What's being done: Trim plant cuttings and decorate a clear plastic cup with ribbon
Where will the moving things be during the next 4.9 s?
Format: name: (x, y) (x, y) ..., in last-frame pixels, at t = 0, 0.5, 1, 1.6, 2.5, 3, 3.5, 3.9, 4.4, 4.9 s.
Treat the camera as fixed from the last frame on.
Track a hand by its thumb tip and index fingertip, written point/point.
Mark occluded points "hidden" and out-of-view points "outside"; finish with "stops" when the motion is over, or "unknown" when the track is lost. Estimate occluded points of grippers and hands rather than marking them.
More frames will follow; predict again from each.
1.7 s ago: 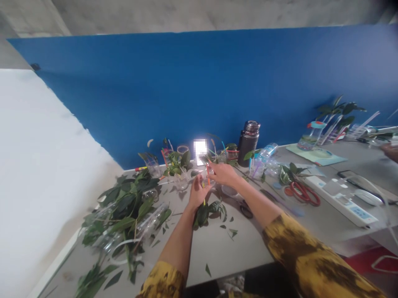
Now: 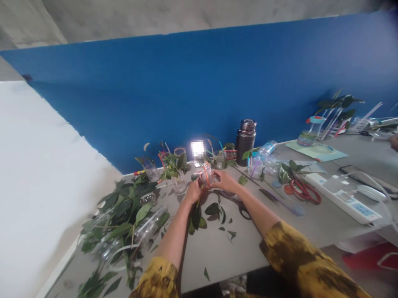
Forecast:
yellow straw: (197, 205) (197, 205) (197, 205) (197, 205) (197, 205) (197, 205) (198, 204) (196, 205) (221, 180) (222, 171)
cutting with rounded light green leaves: (197, 219) (197, 219) (197, 219) (197, 219) (197, 219) (197, 219) (200, 218) (205, 218) (208, 213) (208, 213)
left hand: (209, 186)/(208, 175) (211, 184)/(208, 174) (211, 185)/(209, 177) (211, 185)/(209, 178) (212, 186)/(207, 173) (201, 186)/(200, 181) (194, 206)/(203, 208) (196, 205)/(199, 206) (222, 181)/(221, 181) (216, 193)/(214, 186)
right hand: (210, 186)/(210, 175) (207, 185)/(208, 174) (208, 184)/(207, 176) (209, 184)/(207, 177) (209, 187)/(209, 171) (221, 176)/(220, 175) (220, 178)/(219, 179) (220, 179)/(218, 179) (222, 183)/(219, 185) (219, 179)/(221, 179)

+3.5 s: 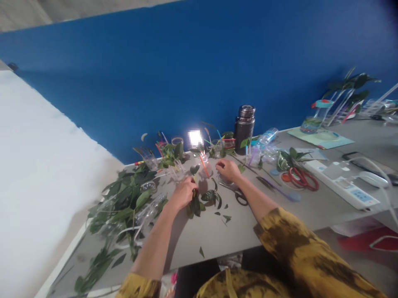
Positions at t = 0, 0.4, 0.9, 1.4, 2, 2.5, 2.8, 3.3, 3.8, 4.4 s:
yellow straw: (194, 191) (189, 192) (216, 168) (218, 160) (216, 160) stops
cutting with long dark green leaves: (195, 170) (195, 170) (195, 170) (195, 170) (194, 170) (195, 170) (202, 173) (208, 171) (206, 169) (205, 168)
left hand: (191, 193)/(200, 195) (191, 192)/(194, 193) (217, 169)/(217, 170) (211, 181)/(210, 174) (197, 173)/(196, 161) (198, 175)/(197, 159) (202, 173)/(198, 161) (205, 180)/(201, 168) (205, 176)/(201, 163) (205, 175)/(203, 166)

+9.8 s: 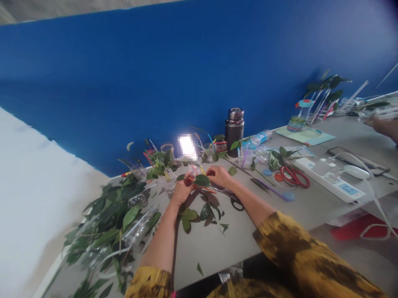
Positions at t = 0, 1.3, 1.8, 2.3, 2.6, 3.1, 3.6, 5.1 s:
orange straw: (199, 185) (194, 178) (196, 178) (198, 180) (199, 181) (197, 179) (196, 180) hidden
cutting with long dark green leaves: (198, 180) (198, 177) (200, 179) (198, 171) (200, 175) (201, 180) (199, 179) (192, 187)
right hand: (206, 178)/(206, 177) (201, 183)/(203, 184) (201, 184)/(201, 184) (205, 176)/(206, 171) (206, 175)/(208, 179) (207, 173)/(205, 173) stops

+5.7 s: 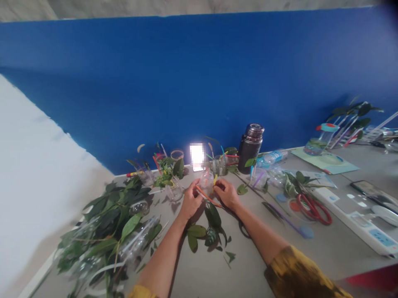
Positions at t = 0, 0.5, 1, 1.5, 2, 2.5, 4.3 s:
orange straw: (208, 197) (206, 195) (210, 202) (213, 210) stops
right hand: (215, 187)/(214, 189) (214, 186)/(214, 187) (211, 184)/(211, 186) (210, 185)/(210, 187) (207, 187)/(212, 181) (207, 187)/(212, 182) unknown

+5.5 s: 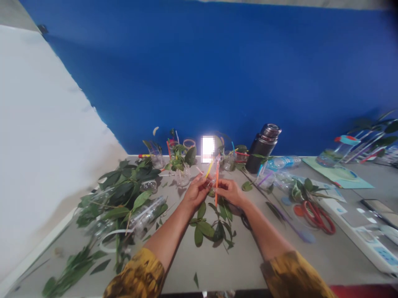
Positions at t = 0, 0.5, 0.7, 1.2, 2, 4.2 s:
clear plastic cup: (215, 176) (215, 176) (215, 176) (216, 177) (219, 175) (221, 182)
orange straw: (217, 184) (225, 173) (223, 172) (224, 171) (220, 169) (223, 172)
yellow straw: (209, 171) (212, 169) (212, 169) (214, 170) (214, 171) (215, 180)
left hand: (208, 178)/(206, 175) (208, 178)/(206, 174) (209, 179)/(206, 174) (213, 185)/(207, 171) (213, 185)/(208, 171) (209, 179)/(208, 177)
right hand: (215, 190)/(213, 189) (223, 174)/(223, 173) (220, 174)/(221, 173) (221, 174)/(222, 173) (213, 179)/(218, 171) (216, 184)/(220, 170)

